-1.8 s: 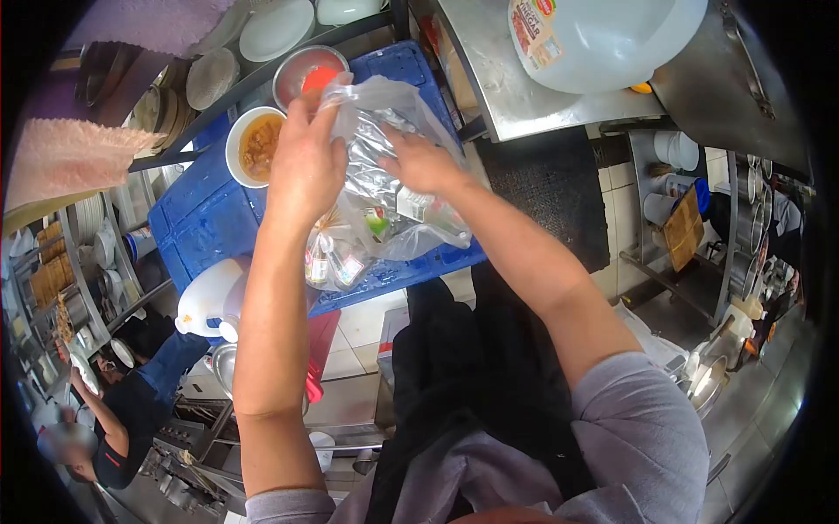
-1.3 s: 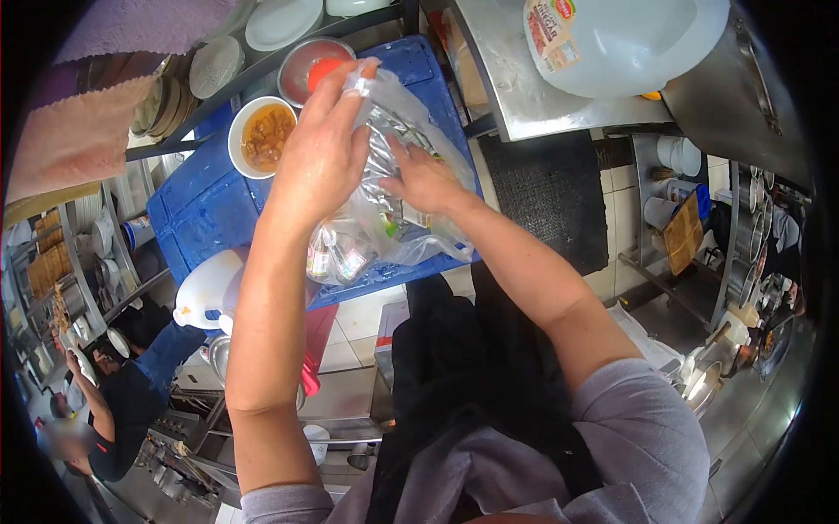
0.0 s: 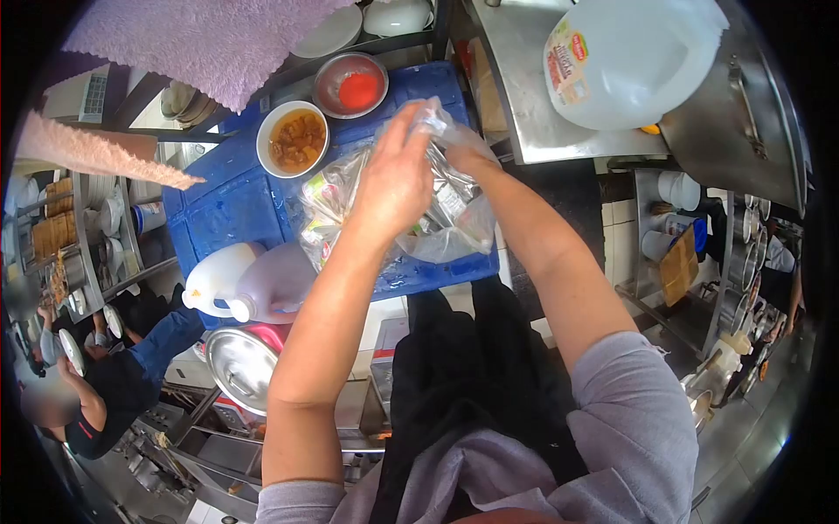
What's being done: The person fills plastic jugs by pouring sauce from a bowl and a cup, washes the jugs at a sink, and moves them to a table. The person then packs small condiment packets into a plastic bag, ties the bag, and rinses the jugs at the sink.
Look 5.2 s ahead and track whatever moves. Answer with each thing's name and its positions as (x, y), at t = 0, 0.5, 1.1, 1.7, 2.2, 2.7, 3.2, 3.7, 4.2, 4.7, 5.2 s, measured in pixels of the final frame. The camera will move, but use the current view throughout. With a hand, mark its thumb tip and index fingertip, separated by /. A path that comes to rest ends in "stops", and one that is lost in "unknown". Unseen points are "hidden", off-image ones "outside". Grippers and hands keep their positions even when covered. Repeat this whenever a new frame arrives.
translucent plastic bag of foil condiment packets: (448, 190) (453, 190) (445, 211) (460, 359) (419, 412) (443, 399) (457, 422) (443, 387) (401, 319) (428, 279) (536, 385)
left hand: (422, 160)/(435, 107) (406, 151)/(408, 109) (361, 168)/(348, 157) (424, 338)/(410, 293) (478, 332)/(458, 287) (364, 214)/(411, 204) (327, 413)/(411, 432) (268, 335)/(242, 334) (201, 404)/(228, 381) (425, 414)/(420, 414) (433, 243)/(382, 218)
right hand: (452, 143)/(443, 125) (443, 169)/(459, 154) (506, 239)/(502, 223) (572, 259)/(546, 233) (447, 446)/(361, 422) (434, 319)/(442, 289) (328, 252)/(248, 190) (407, 9)/outside (440, 37)/(462, 35) (509, 57)/(512, 67) (508, 240)/(510, 289)

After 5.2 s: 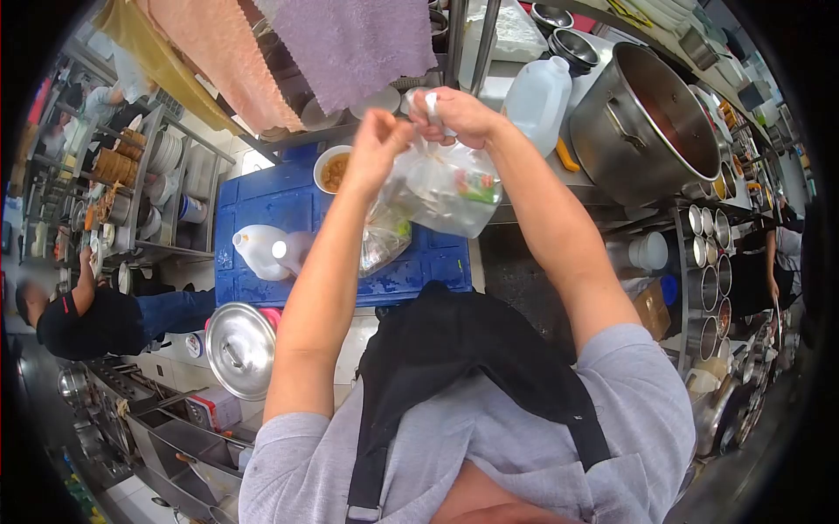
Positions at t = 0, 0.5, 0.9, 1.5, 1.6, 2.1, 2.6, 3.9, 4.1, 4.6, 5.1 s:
translucent plastic bag of foil condiment packets: (443, 187) (455, 202) (439, 209) (443, 184) (442, 193) (435, 221) (437, 200) (404, 250) stops
white plastic jug with white cap: (260, 250) (260, 250) (260, 250) (260, 250) (260, 250) (260, 250) (260, 250) (243, 257) stops
left hand: (410, 130)/(400, 129) (438, 167)/(432, 162) (404, 163)/(402, 164) (421, 161)/(412, 161) (429, 174)/(426, 168) (421, 169)/(418, 163) (422, 207)/(425, 194) (250, 272)/(236, 269) (251, 265)/(235, 263) (250, 258)/(244, 259) (251, 257)/(245, 258)
right hand: (410, 94)/(422, 127) (409, 101)/(396, 103) (415, 159)/(396, 146) (449, 145)/(439, 136) (448, 118)/(431, 107) (424, 164)/(421, 167) (436, 181)/(437, 174) (235, 243)/(220, 239) (239, 243)/(224, 243) (226, 245)/(227, 230) (230, 248)/(223, 239)

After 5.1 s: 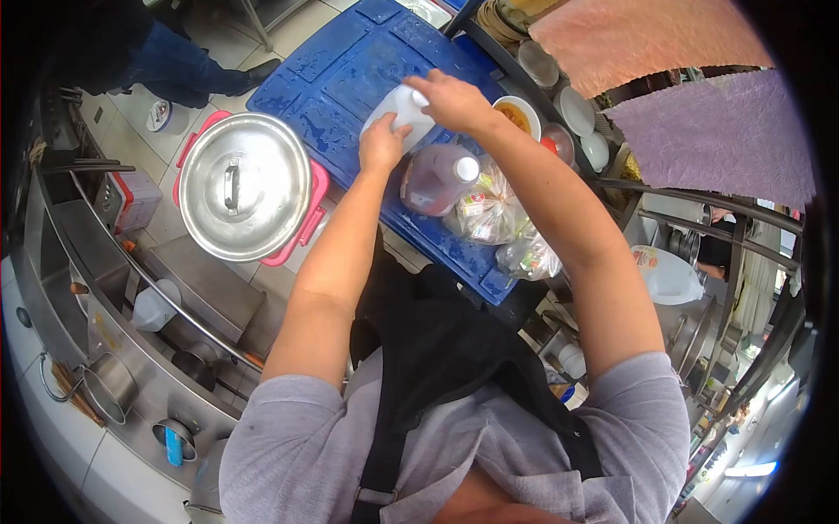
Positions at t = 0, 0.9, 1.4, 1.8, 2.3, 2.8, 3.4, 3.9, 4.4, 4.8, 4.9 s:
white plastic jug with white cap: (399, 117) (391, 121) (396, 118) (399, 109) (422, 109) (428, 112) (440, 129) (422, 130) (402, 121) stops
round steel pot lid: (244, 186) (244, 186) (246, 172) (333, 56) (343, 64) stops
left hand: (408, 127)/(392, 114) (407, 131)/(394, 123) (240, 155)/(230, 156) (334, 41)/(331, 37) (419, 137)/(413, 121) (431, 110)/(410, 106) (465, 196)/(450, 191) (429, 177)/(411, 159) (276, 166)/(275, 151) (83, 218)/(82, 206) (64, 260)/(64, 250)
right hand: (422, 105)/(419, 82) (406, 98)/(421, 94) (411, 99)/(430, 94) (412, 100)/(431, 95) (425, 111)/(441, 95) (421, 79)/(440, 78) (467, 181)/(470, 165) (480, 194)/(492, 178) (431, 238)/(428, 230) (283, 170)/(280, 169) (243, 160)/(240, 162)

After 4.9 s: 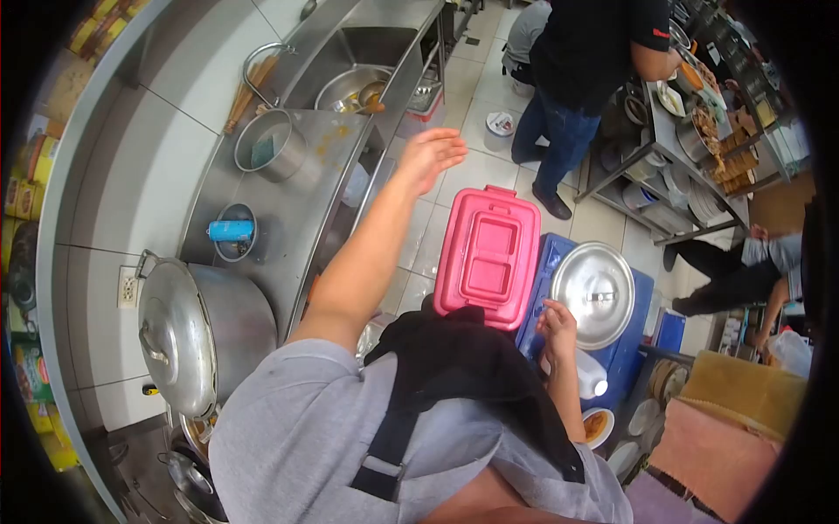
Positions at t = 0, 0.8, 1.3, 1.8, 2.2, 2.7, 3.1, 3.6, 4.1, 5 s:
white plastic jug with white cap: (586, 375) (586, 375) (586, 375) (586, 375) (586, 375) (586, 375) (586, 375) (586, 375) (580, 373) (340, 10)
left hand: (451, 139)/(456, 134) (284, 77)/(269, 82) (306, 67)/(316, 66) (307, 42)/(321, 44) (317, 54)/(325, 53) (295, 36)/(293, 25) (404, 93)/(406, 91) (570, 338)/(572, 338) (590, 362)/(596, 361) (312, 64)/(313, 62)
right hand: (550, 307)/(546, 301) (412, 99)/(407, 98) (307, 56)/(304, 59) (308, 46)/(313, 48) (317, 55)/(324, 55) (347, 3)/outside (457, 165)/(456, 166) (539, 386)/(541, 382) (581, 365)/(580, 365) (345, 10)/(345, 15)

